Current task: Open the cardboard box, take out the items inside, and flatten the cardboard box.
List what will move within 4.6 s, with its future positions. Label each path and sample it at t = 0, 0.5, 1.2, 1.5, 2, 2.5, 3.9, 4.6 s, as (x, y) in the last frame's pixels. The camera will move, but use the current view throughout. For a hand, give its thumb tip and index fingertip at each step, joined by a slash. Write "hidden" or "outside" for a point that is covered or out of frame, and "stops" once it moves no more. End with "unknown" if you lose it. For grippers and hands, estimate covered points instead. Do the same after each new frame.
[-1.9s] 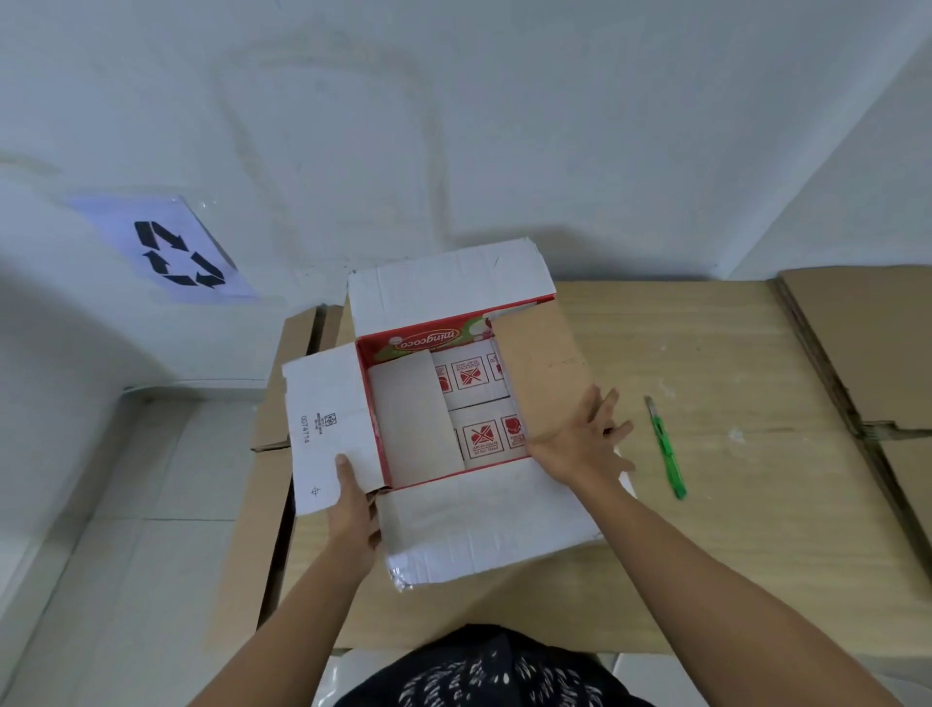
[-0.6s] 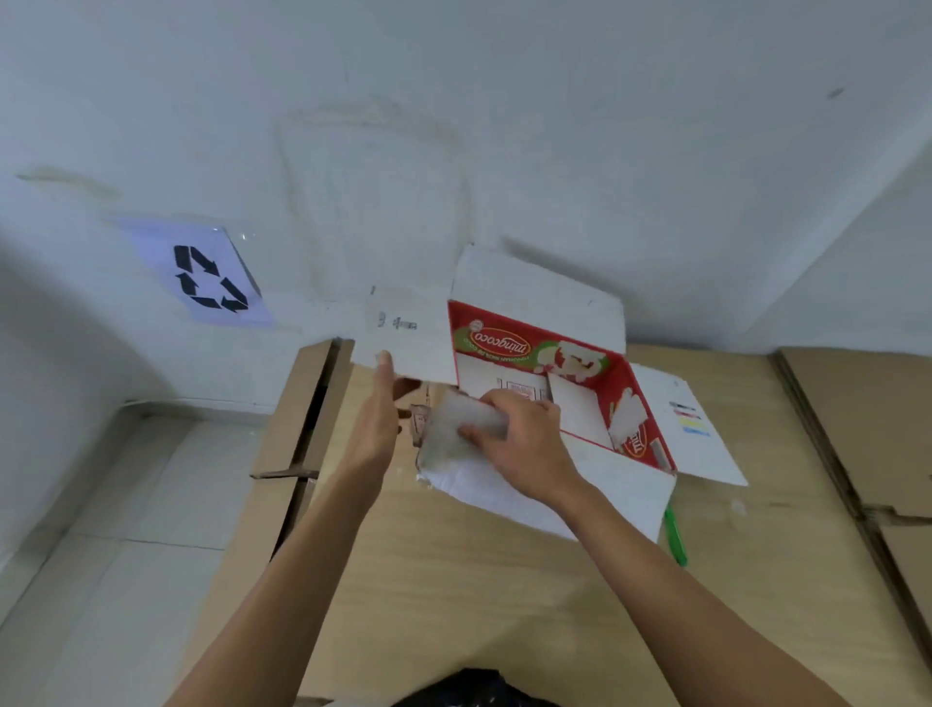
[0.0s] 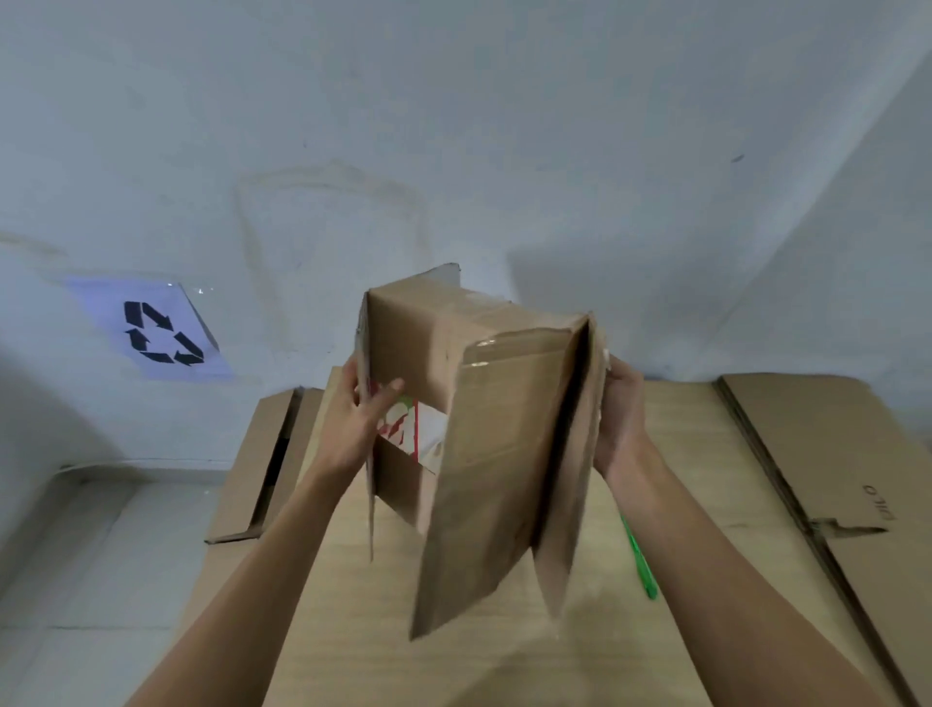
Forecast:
cardboard box with white and red printed interior: (478, 430) (490, 413) (471, 445) (461, 483) (455, 485) (447, 493) (437, 509) (463, 504)
left hand: (405, 378)/(395, 362) (377, 348)/(398, 367) (357, 407)/(366, 407) (326, 497)/(263, 457) (398, 477)/(385, 420) (329, 424)/(343, 469) (440, 456)/(448, 470) (383, 460)/(386, 467)
right hand: (585, 345)/(568, 358) (694, 367)/(710, 361) (615, 422)/(610, 426) (622, 446)/(637, 434) (531, 477)/(581, 450) (507, 487)/(565, 447) (446, 485)/(424, 462) (553, 494)/(550, 491)

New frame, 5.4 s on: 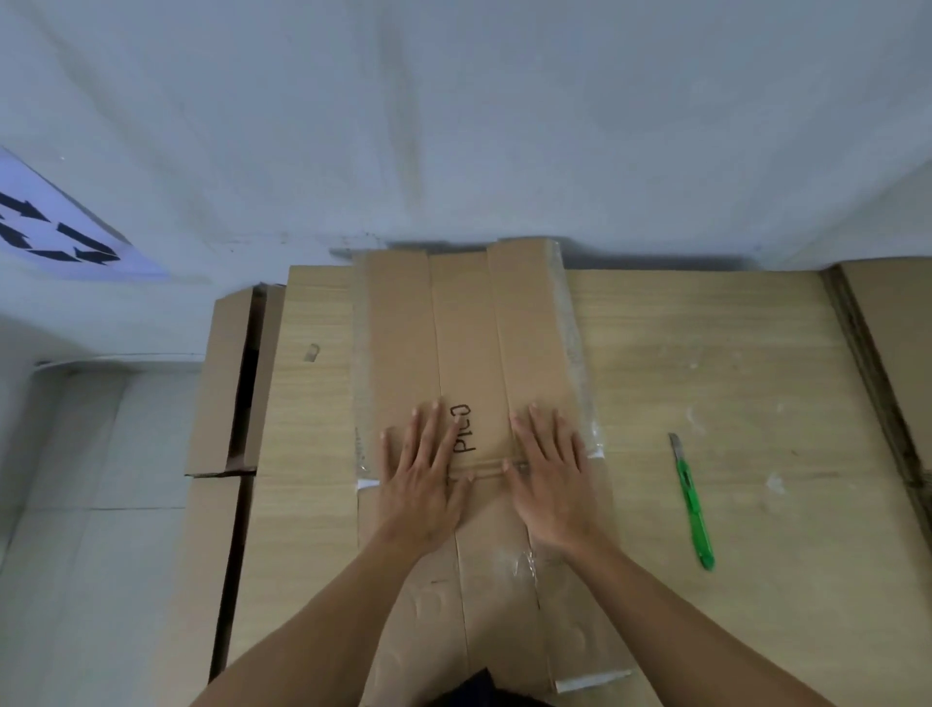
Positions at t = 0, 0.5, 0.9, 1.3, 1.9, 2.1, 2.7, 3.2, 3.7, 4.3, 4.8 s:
cardboard box with white and red printed interior: (484, 469) (478, 450) (473, 476) (531, 541) outside outside outside outside outside outside outside
left hand: (469, 473)/(453, 417) (469, 474)/(451, 415) (389, 450)/(340, 426) (423, 444)/(430, 438) (851, 477)/(822, 459) outside outside outside outside/(905, 464) (634, 637)/(599, 594) outside/(226, 689)
right hand: (508, 461)/(518, 414) (504, 469)/(518, 418) (559, 460)/(599, 426) (614, 448)/(616, 471) outside outside outside outside outside (786, 572)/(753, 517) (427, 591)/(414, 534)

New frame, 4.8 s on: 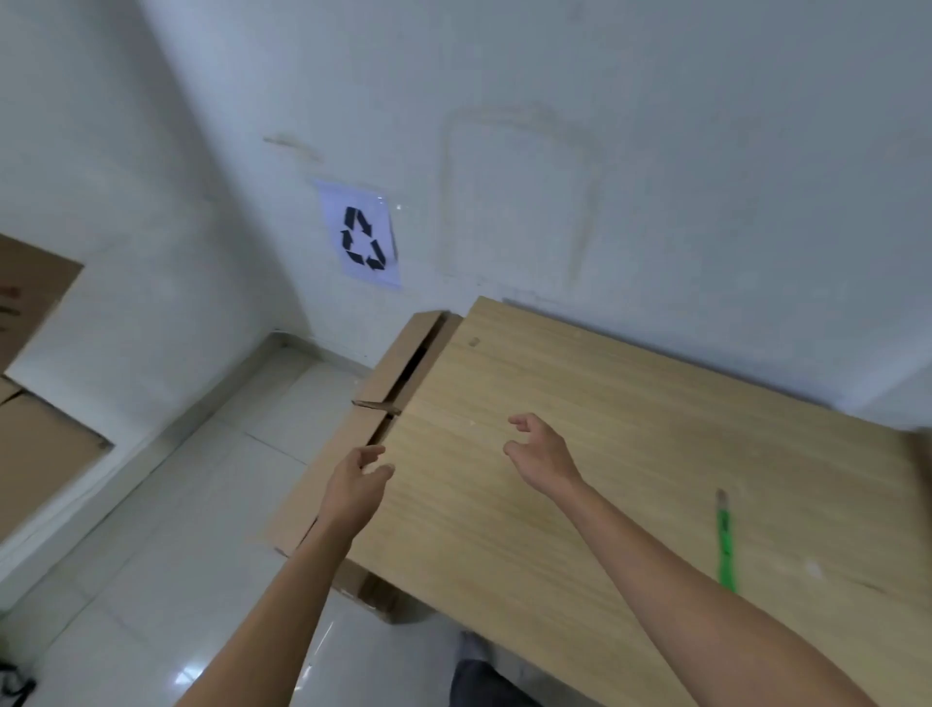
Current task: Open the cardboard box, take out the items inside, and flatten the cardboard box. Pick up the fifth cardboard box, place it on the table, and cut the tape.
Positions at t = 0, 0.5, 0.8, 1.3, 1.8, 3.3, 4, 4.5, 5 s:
taped brown cardboard box: (317, 488) (317, 488) (317, 488) (344, 479) (343, 485) (423, 491) (559, 405) (612, 401) (607, 410)
left hand: (389, 464)/(382, 448) (279, 402)/(281, 398) (267, 395)/(272, 393) (306, 476)/(306, 471) (309, 485)/(313, 491) (393, 472)/(430, 459) (538, 429)/(544, 420) (559, 427)/(547, 396) (570, 433)/(545, 438)
right hand: (509, 447)/(510, 423) (390, 385)/(395, 370) (355, 413)/(373, 403) (347, 508)/(392, 502) (343, 516)/(391, 522) (408, 519)/(467, 498) (578, 409)/(613, 384) (643, 440)/(687, 412) (673, 442)/(670, 439)

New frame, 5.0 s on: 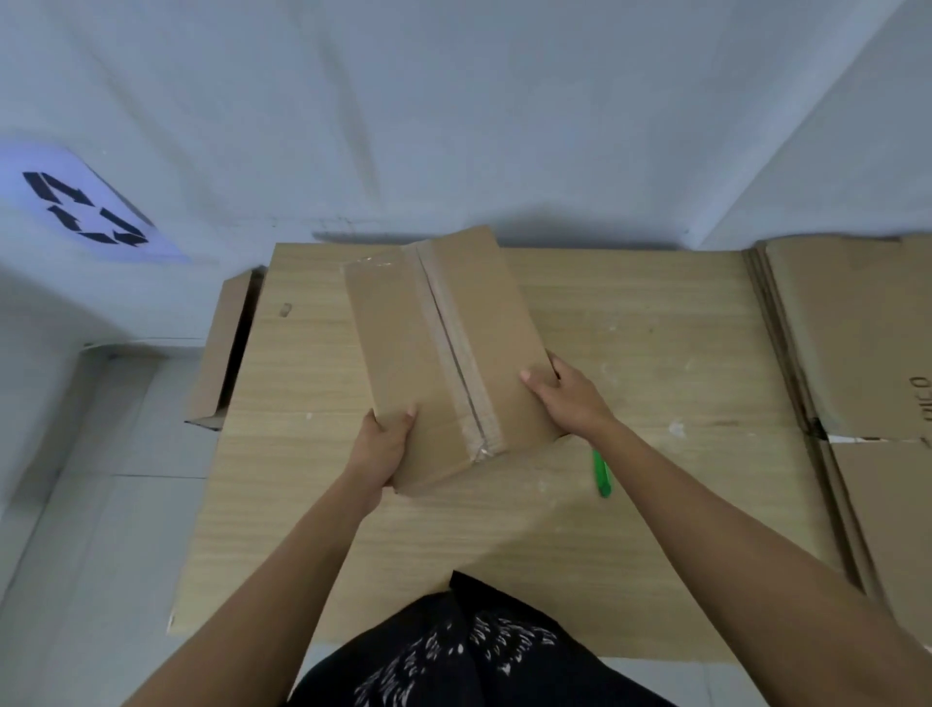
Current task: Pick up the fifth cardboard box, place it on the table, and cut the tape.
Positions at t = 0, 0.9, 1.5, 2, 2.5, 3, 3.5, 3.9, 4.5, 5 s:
taped brown cardboard box: (449, 357) (479, 396) (485, 393) (471, 378) (516, 392) (519, 413) (542, 405) (539, 405) (536, 403) (532, 397)
green utility knife: (601, 469) (622, 339) (616, 480) (653, 389) (599, 342) (508, 324) (447, 329) (444, 329) (489, 361) (569, 413)
left hand: (415, 400)/(399, 405) (438, 390)/(402, 331) (421, 366)/(335, 316) (413, 356)/(371, 286) (452, 408)/(408, 438) (447, 349)/(418, 312) (438, 346)/(410, 336) (414, 333)/(410, 340) stops
right hand: (527, 367)/(528, 357) (603, 339)/(605, 351) (561, 445)/(581, 449) (612, 386)/(618, 410) (567, 359)/(586, 348) (506, 327)/(510, 336) (453, 332)/(461, 331) (457, 333)/(458, 330) (500, 359)/(506, 366) (574, 406)/(580, 408)

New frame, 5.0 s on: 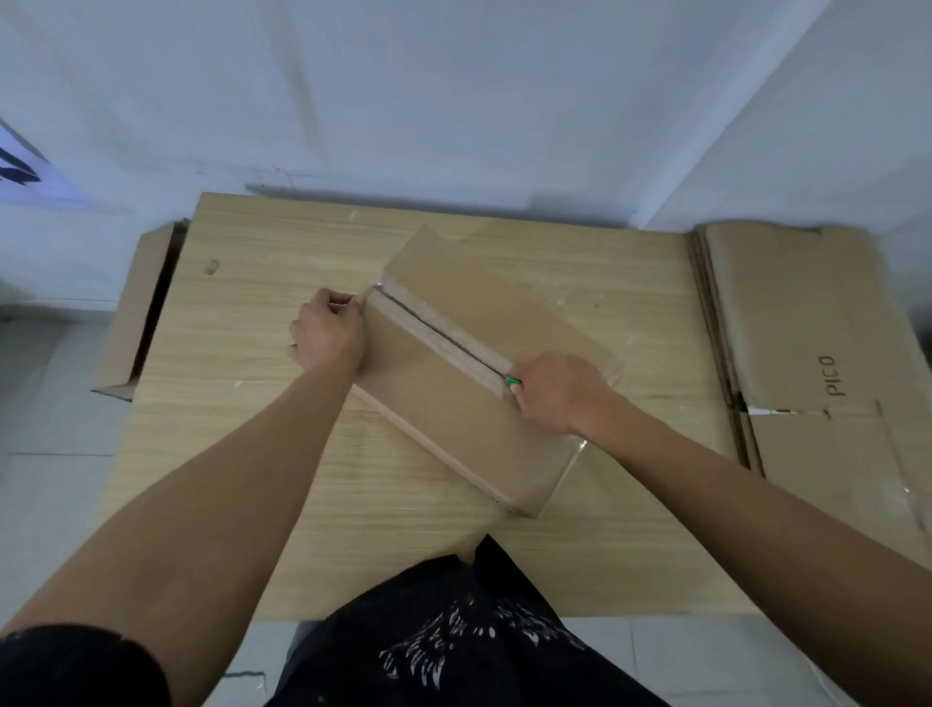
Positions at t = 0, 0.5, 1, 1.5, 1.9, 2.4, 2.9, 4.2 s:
green utility knife: (513, 382) (577, 426) (633, 464) (620, 517) (612, 505) (614, 483) (566, 553) (626, 455)
left hand: (351, 297)/(351, 304) (350, 296)/(347, 303) (355, 302)/(348, 297) (618, 389)/(599, 343) (613, 386)/(615, 357) (613, 397)/(601, 383) (613, 392)/(599, 376) (570, 494)/(540, 409)
right hand: (519, 376)/(525, 378) (578, 422)/(584, 428) (643, 460)/(641, 463) (625, 475)/(606, 498) (608, 458)/(594, 485) (608, 446)/(588, 467) (549, 513)/(534, 538) (626, 447)/(628, 456)

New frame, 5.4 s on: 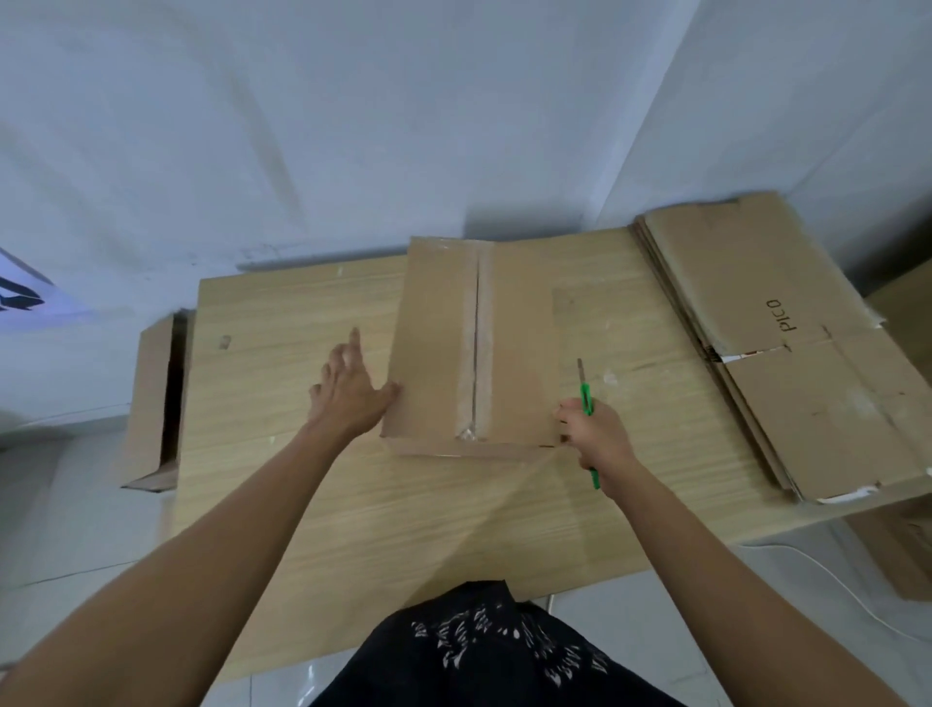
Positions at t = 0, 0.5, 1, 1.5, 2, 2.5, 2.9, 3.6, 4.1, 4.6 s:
taped brown cardboard box: (473, 347) (387, 372) (381, 361) (385, 361) (380, 359) (377, 358) (378, 356) (376, 360) (375, 360) (353, 362)
green utility knife: (588, 420) (527, 371) (532, 502) (517, 442) (513, 434) (505, 430) (495, 440) (469, 473) (534, 445) (514, 433)
left hand: (396, 383)/(350, 330) (380, 435)/(373, 431) (511, 386)/(502, 323) (526, 389)/(500, 338) (517, 387)/(503, 337) (519, 387)/(499, 338) (518, 392)/(499, 343) (492, 390)/(489, 345) (435, 471)/(433, 395) (370, 489)/(408, 416)
right hand: (561, 412)/(559, 418) (513, 378)/(524, 348) (522, 475)/(514, 479) (522, 449)/(502, 463) (518, 439)/(496, 453) (509, 435)/(488, 450) (500, 442)/(482, 464) (474, 475)/(459, 493) (533, 447)/(535, 448) (413, 458)/(412, 400)

